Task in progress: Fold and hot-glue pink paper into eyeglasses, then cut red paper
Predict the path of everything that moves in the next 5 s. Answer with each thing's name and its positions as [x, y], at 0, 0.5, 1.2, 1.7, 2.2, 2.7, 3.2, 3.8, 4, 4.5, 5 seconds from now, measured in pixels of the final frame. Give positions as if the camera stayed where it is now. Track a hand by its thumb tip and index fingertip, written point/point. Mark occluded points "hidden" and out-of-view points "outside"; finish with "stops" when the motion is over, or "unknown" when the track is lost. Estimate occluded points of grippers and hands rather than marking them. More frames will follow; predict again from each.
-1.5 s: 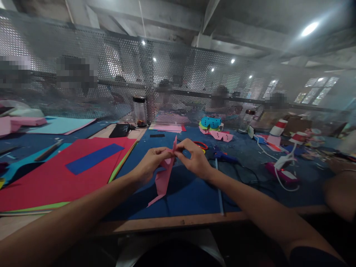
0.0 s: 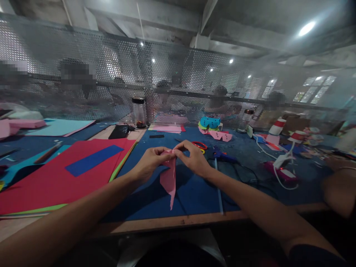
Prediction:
pink paper eyeglasses: [170, 174] [169, 174] [169, 174] [170, 174] [170, 170] [171, 168] [170, 166] [170, 164] [169, 163] [163, 148] [160, 146]
left hand: [177, 156]/[175, 156] [176, 152]/[174, 158] [172, 152]/[173, 158] [173, 151]/[171, 159] [179, 156]/[174, 161] [180, 157]/[174, 162] [180, 162]/[176, 164] [179, 162]/[177, 163] [179, 163]/[177, 164] [175, 151]/[171, 156] [173, 149]/[170, 152]
right hand: [175, 151]/[175, 152] [176, 151]/[176, 152] [175, 151]/[174, 152] [174, 150]/[174, 151] [176, 148]/[176, 150] [176, 147]/[178, 150] [175, 148]/[178, 154] [175, 148]/[178, 154] [175, 150]/[179, 154] [176, 152]/[174, 148] [169, 159]/[169, 149]

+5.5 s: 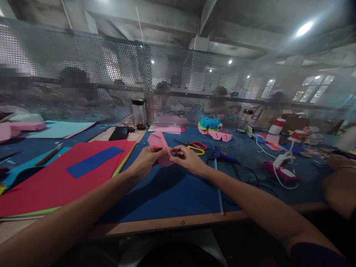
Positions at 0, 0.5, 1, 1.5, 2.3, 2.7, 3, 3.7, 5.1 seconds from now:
pink paper eyeglasses: [161, 147] [162, 146] [162, 146] [167, 152] [170, 156] [168, 156] [167, 158] [168, 145] [171, 154]
left hand: [173, 151]/[171, 154] [173, 151]/[172, 153] [173, 149]/[172, 155] [176, 156]/[175, 159] [179, 160]/[177, 165] [178, 159]/[177, 163] [177, 160]/[175, 165] [162, 138]/[168, 141] [168, 141]/[169, 149]
right hand: [170, 159]/[171, 152] [171, 158]/[170, 152] [171, 157]/[170, 152] [181, 147]/[172, 141] [174, 152]/[173, 147] [175, 152]/[173, 148] [176, 155]/[171, 153] [179, 147]/[175, 145] [177, 151]/[174, 150]

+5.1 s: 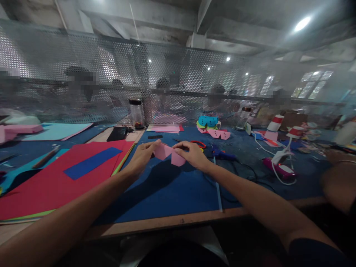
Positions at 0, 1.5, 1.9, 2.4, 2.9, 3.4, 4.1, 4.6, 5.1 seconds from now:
left hand: [165, 140]/[167, 148] [171, 153]/[169, 156] [168, 151]/[169, 153] [166, 150]/[168, 154] [164, 149]/[167, 155] [168, 157]/[170, 156] [166, 151]/[165, 156] [166, 152]/[165, 157] [165, 148]/[163, 154]
right hand: [176, 150]/[172, 149] [172, 154]/[173, 155] [173, 151]/[176, 153] [176, 149]/[179, 151] [177, 148]/[179, 152] [174, 153]/[176, 156] [176, 148]/[180, 153] [177, 146]/[183, 152] [180, 144]/[184, 150]

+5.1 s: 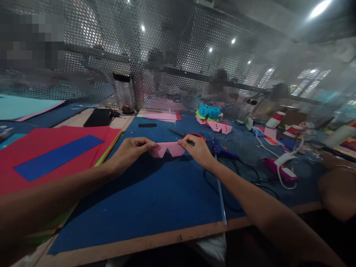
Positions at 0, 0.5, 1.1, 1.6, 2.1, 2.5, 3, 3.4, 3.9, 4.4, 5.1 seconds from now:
pink paper eyeglasses: [167, 148] [169, 146] [167, 144] [167, 146] [159, 133] [131, 130] [133, 135] [135, 137] [131, 136] [132, 138] [136, 143]
blue hot glue gun: [219, 150] [219, 150] [219, 150] [219, 150] [219, 150] [219, 150] [217, 148] [230, 137] [183, 138] [178, 148] [171, 149]
left hand: [160, 144]/[157, 150] [157, 141]/[155, 146] [157, 139]/[158, 135] [159, 144]/[158, 146] [149, 130]/[150, 133] [121, 129]/[120, 131] [122, 134]/[122, 136] [124, 136]/[124, 138] [121, 134]/[120, 139] [120, 135]/[121, 141] [126, 139]/[126, 144]
right hand: [179, 140]/[183, 147] [183, 137]/[186, 145] [182, 136]/[178, 135] [179, 139]/[178, 135] [188, 131]/[186, 131] [218, 140]/[216, 133] [227, 154]/[222, 145] [227, 145]/[226, 140] [176, 146]/[176, 148] [171, 153]/[171, 153] [166, 157]/[171, 157]

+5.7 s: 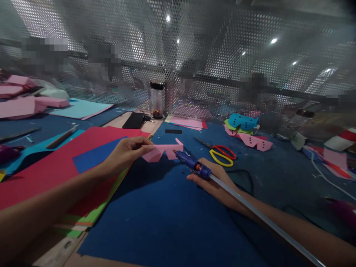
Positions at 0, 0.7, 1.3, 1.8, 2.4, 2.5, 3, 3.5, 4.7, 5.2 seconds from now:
pink paper eyeglasses: [163, 151] [164, 152] [164, 151] [164, 152] [164, 152] [164, 152] [162, 147] [152, 136] [154, 138] [158, 142]
blue hot glue gun: [194, 165] [193, 163] [193, 164] [193, 164] [193, 164] [193, 164] [202, 154] [206, 151] [208, 151] [206, 149]
left hand: [155, 147]/[155, 151] [156, 148]/[156, 152] [157, 148]/[156, 152] [156, 148]/[156, 152] [157, 148]/[156, 152] [156, 147]/[156, 152] [154, 144]/[153, 148] [143, 134]/[143, 135] [144, 136]/[144, 137] [150, 140]/[149, 144]
right hand: [189, 176]/[196, 174] [188, 177]/[199, 175] [187, 177]/[200, 175] [188, 176]/[201, 175] [187, 176]/[201, 175] [188, 176]/[201, 175] [191, 167]/[199, 168] [199, 164]/[204, 162] [202, 164]/[208, 165] [197, 165]/[201, 162]

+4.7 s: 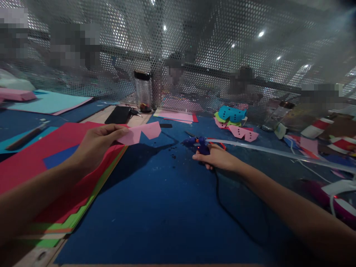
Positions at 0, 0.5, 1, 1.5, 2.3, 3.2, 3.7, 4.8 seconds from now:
pink paper eyeglasses: [140, 133] [146, 138] [151, 144] stops
blue hot glue gun: [198, 144] [195, 142] [189, 149] [187, 151] [186, 153] stops
left hand: [129, 131]/[129, 133] [136, 135]/[135, 140] [141, 141]/[140, 146] stops
right hand: [192, 157]/[198, 158] [187, 159]/[191, 156] [181, 166]/[184, 162] [180, 167]/[184, 163] [180, 170]/[184, 165] [181, 170]/[188, 166] stops

